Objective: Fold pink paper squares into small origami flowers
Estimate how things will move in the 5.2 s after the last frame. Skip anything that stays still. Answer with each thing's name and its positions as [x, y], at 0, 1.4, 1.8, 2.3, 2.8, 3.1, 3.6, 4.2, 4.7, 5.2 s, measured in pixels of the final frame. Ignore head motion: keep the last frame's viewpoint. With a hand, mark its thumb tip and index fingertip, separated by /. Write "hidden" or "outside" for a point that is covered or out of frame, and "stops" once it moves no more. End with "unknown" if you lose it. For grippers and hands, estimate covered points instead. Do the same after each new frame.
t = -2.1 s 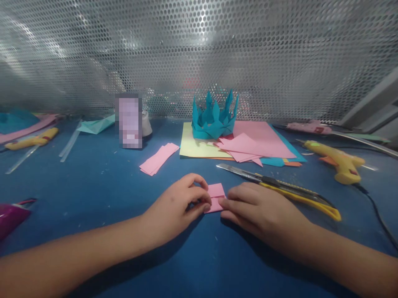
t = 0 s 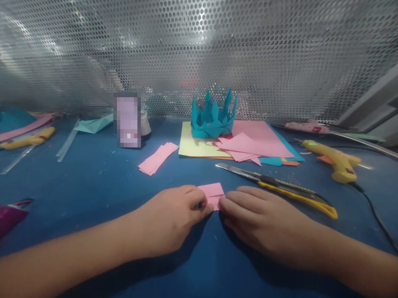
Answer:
folded pink origami paper: [212, 197] [215, 200] [215, 203] [224, 201] [224, 198] [225, 195] [224, 199] [225, 201] [227, 199] [217, 203]
left hand: [194, 218]/[212, 211] [198, 209]/[210, 214] [205, 206]/[199, 200] [213, 193]/[206, 182] [144, 138]/[130, 124] [175, 154]/[166, 140] [226, 209]/[215, 203] [222, 202]/[210, 192] [217, 206]/[217, 197] [208, 194]/[202, 192]
right hand: [227, 221]/[227, 223] [224, 196]/[211, 191] [231, 194]/[220, 194] [225, 209]/[223, 195] [229, 204]/[225, 188] [231, 202]/[227, 184] [228, 210]/[225, 185] [232, 207]/[232, 177] [244, 190]/[231, 170] [240, 199]/[232, 191]

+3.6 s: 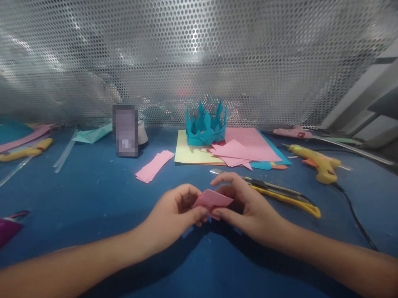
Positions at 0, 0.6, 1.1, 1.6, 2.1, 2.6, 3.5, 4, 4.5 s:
folded pink origami paper: [213, 201] [214, 203] [215, 200] [207, 204] [206, 205] [205, 207] [204, 212] stops
left hand: [214, 209]/[206, 205] [210, 203]/[201, 195] [206, 207]/[207, 200] [199, 197]/[193, 196] [201, 204]/[196, 194] [198, 201]/[196, 191] [201, 207]/[199, 198] [201, 209]/[200, 199] [200, 208]/[198, 197]
right hand: [216, 211]/[213, 188] [220, 208]/[218, 180] [230, 192]/[217, 175] [227, 200]/[219, 193] [226, 206]/[210, 202] [223, 208]/[205, 203] [211, 200]/[209, 202] [211, 201]/[211, 203] [212, 202]/[211, 205]

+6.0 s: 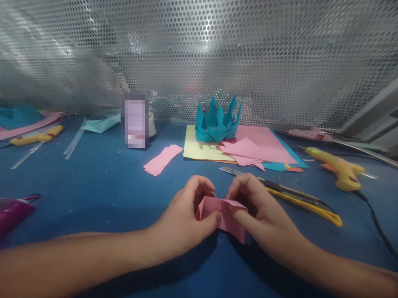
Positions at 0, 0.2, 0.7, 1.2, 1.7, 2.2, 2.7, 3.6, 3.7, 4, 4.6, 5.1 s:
left hand: [217, 213]/[215, 194] [217, 213]/[214, 193] [218, 209]/[213, 192] [218, 208]/[212, 190] [216, 209]/[212, 191] [216, 211]/[213, 192] [211, 214]/[214, 196] [215, 204]/[216, 202] [214, 205]/[217, 204] [214, 206]/[217, 205] [215, 202]/[208, 197] [219, 209]/[211, 204]
right hand: [233, 205]/[233, 199] [232, 201]/[234, 195] [223, 201]/[229, 192] [222, 203]/[228, 189] [223, 207]/[228, 190] [222, 206]/[228, 186] [225, 203]/[230, 191] [227, 206]/[225, 209] [228, 206]/[226, 210] [229, 207]/[227, 211] [232, 206]/[229, 189] [236, 203]/[234, 197]

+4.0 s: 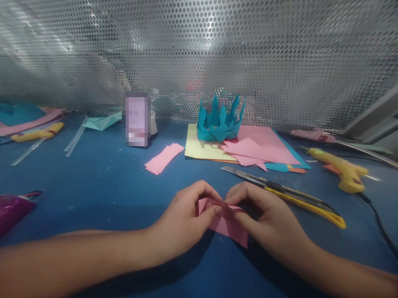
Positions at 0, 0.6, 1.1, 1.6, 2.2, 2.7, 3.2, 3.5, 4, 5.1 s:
folded pink origami paper: [224, 219] [222, 212] [225, 215] [221, 200] [217, 190] [217, 193] [216, 194] [216, 196] [219, 201] [223, 206]
left hand: [217, 207]/[221, 205] [219, 202]/[212, 197] [222, 209]/[214, 204] [221, 199]/[212, 191] [219, 191]/[207, 184] [221, 192]/[209, 185] [222, 195]/[208, 187] [222, 195]/[209, 187] [222, 202]/[210, 190] [229, 207]/[216, 194]
right hand: [232, 207]/[230, 211] [236, 207]/[233, 189] [241, 203]/[239, 198] [239, 203]/[245, 183] [240, 197]/[235, 197] [239, 202]/[230, 212] [241, 203]/[228, 213] [240, 207]/[227, 217] [232, 212]/[228, 182] [237, 213]/[229, 186]

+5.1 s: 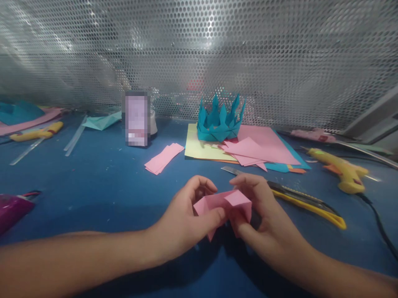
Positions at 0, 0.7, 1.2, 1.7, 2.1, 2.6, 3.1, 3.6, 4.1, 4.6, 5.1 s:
folded pink origami paper: [223, 207] [216, 202] [214, 204] [214, 205] [219, 210] [219, 208] [213, 202] [213, 204] [214, 203] [215, 205] [220, 207]
left hand: [230, 208]/[216, 195] [225, 199]/[211, 188] [224, 203]/[211, 191] [222, 205]/[207, 191] [229, 208]/[212, 197] [226, 206]/[211, 197] [220, 200]/[206, 191] [219, 204]/[208, 191] [226, 203]/[211, 187] [219, 191]/[218, 193] [227, 201]/[222, 197]
right hand: [238, 214]/[230, 186] [233, 210]/[226, 185] [231, 214]/[225, 186] [231, 216]/[224, 186] [237, 215]/[226, 185] [231, 219]/[225, 189] [231, 197]/[225, 205] [225, 199]/[231, 215] [226, 200]/[237, 216] [227, 202]/[237, 215] [227, 200]/[241, 215]

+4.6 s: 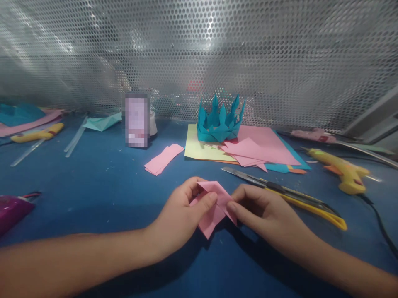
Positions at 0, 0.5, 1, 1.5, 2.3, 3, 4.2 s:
folded pink origami paper: [215, 206] [219, 208] [220, 210] [217, 209] [216, 208] [217, 209] [218, 216]
left hand: [218, 192]/[217, 194] [226, 202]/[222, 198] [217, 206]/[221, 200] [218, 204]/[222, 201] [215, 208]/[219, 199] [218, 207]/[219, 200] [227, 209]/[218, 195]
right hand: [226, 203]/[236, 216] [226, 201]/[240, 216] [226, 201]/[228, 211] [223, 199]/[233, 212] [222, 204]/[232, 215] [222, 204]/[233, 214] [220, 207]/[237, 219]

